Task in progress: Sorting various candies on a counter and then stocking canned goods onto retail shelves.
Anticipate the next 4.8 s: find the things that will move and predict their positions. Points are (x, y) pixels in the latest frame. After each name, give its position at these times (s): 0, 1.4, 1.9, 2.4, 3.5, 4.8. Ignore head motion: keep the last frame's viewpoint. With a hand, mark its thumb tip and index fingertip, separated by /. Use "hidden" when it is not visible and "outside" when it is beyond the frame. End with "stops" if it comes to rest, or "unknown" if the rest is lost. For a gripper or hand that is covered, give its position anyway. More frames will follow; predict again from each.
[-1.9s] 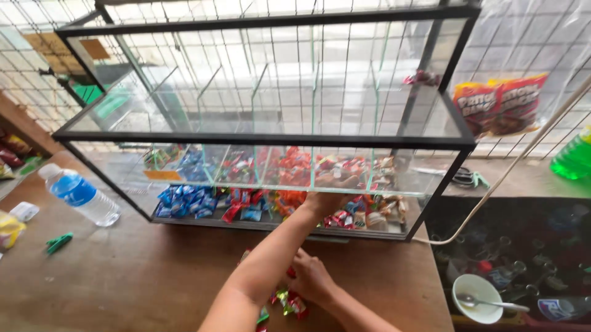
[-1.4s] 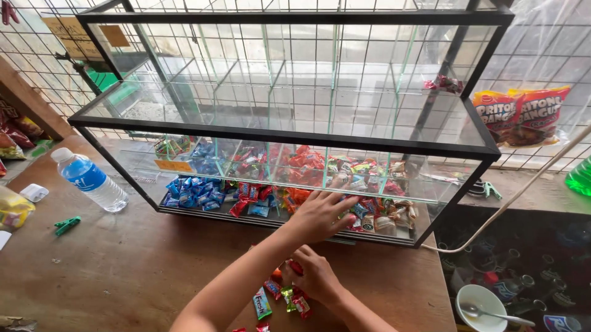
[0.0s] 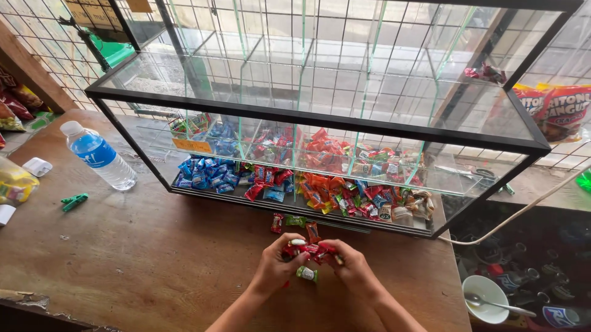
handful of mostly red wrapped candies: (309, 250) (342, 188) hidden hidden hidden hidden
small bunch of red and green candies: (307, 274) (307, 274) (307, 274) (307, 274) (326, 245) hidden
left hand: (309, 256)/(305, 240) (351, 197)/(346, 185) (372, 181)/(371, 155) (334, 253)/(333, 207) (321, 245)/(312, 242) (359, 195)/(355, 173)
right hand: (323, 258)/(320, 243) (355, 193)/(367, 173) (329, 267)/(338, 232) (323, 275)/(331, 228) (332, 237)/(330, 225) (339, 227)/(335, 219)

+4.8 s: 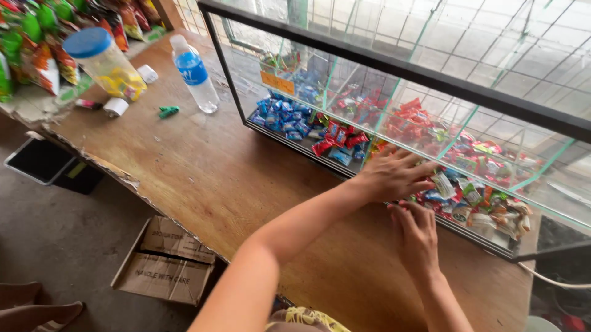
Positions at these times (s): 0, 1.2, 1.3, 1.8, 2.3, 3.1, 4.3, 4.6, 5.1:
left hand: (430, 189)/(434, 165) (268, 266)/(258, 241) (252, 289)/(240, 266) outside outside outside outside outside outside
right hand: (395, 216)/(393, 207) (274, 243)/(279, 211) (240, 270)/(235, 242) outside outside outside outside outside outside

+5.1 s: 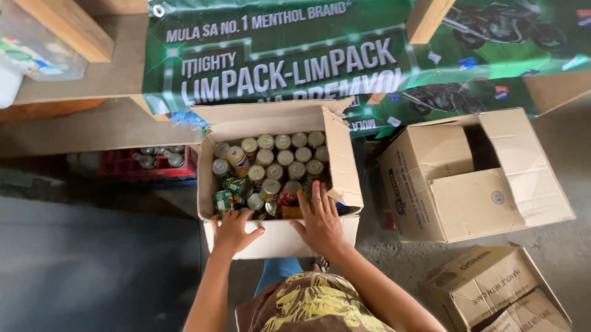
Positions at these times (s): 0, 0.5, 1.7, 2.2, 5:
cardboard box of canned goods: (279, 180) (283, 188) (288, 173) stops
blue and green Angel milk can: hidden (330, 206) (320, 206) (353, 171) outside
left hand: (261, 232)/(251, 212) (264, 215)/(263, 189) (259, 209)/(262, 195) (350, 195)/(360, 138) outside
right hand: (291, 224)/(302, 192) (355, 198)/(365, 186) (334, 216)/(325, 193) (357, 184)/(357, 156) (349, 204)/(347, 195)

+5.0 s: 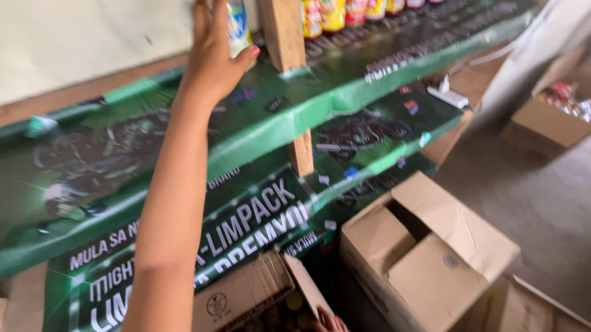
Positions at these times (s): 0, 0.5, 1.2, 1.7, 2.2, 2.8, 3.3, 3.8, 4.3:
cardboard box of canned goods: (259, 302) (259, 302) (237, 325) (233, 330) (247, 319) stops
small red can: outside outside outside outside outside outside (280, 320) (275, 317) (275, 317)
left hand: (252, 55)/outside outside outside/(150, 329) outside outside outside outside outside outside
right hand: (318, 331)/(311, 321) (287, 325)/(281, 308) (244, 284)/(237, 255) (249, 306)/(244, 276) outside/(248, 327) outside/(262, 320) (272, 331)/(285, 304) outside/(270, 319) outside/(272, 322)

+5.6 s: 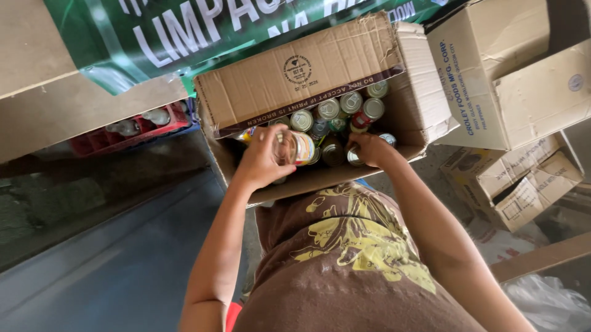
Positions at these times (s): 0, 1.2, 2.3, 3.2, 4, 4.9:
yellow and white Relish can: (295, 148) hidden outside hidden hidden hidden
right hand: (355, 152)/(348, 147) (344, 146)/(344, 137) outside unknown

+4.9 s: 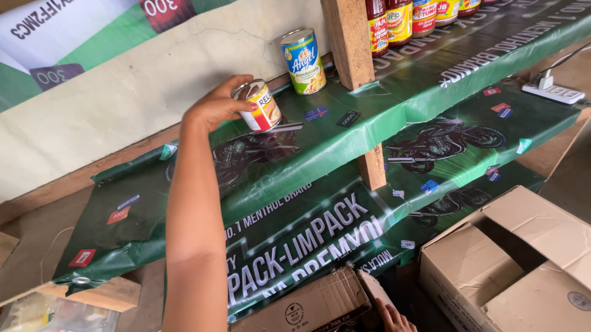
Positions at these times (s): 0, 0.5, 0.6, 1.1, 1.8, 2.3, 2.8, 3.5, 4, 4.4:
left hand: (255, 108)/(252, 79) (259, 104)/(242, 78) (255, 106)/(237, 76) (333, 308)/(346, 284) outside outside outside outside outside outside
right hand: (384, 318)/(379, 298) (387, 325)/(382, 300) (391, 328)/(384, 301) (397, 329)/(392, 309) outside/(365, 313) outside outside outside outside outside

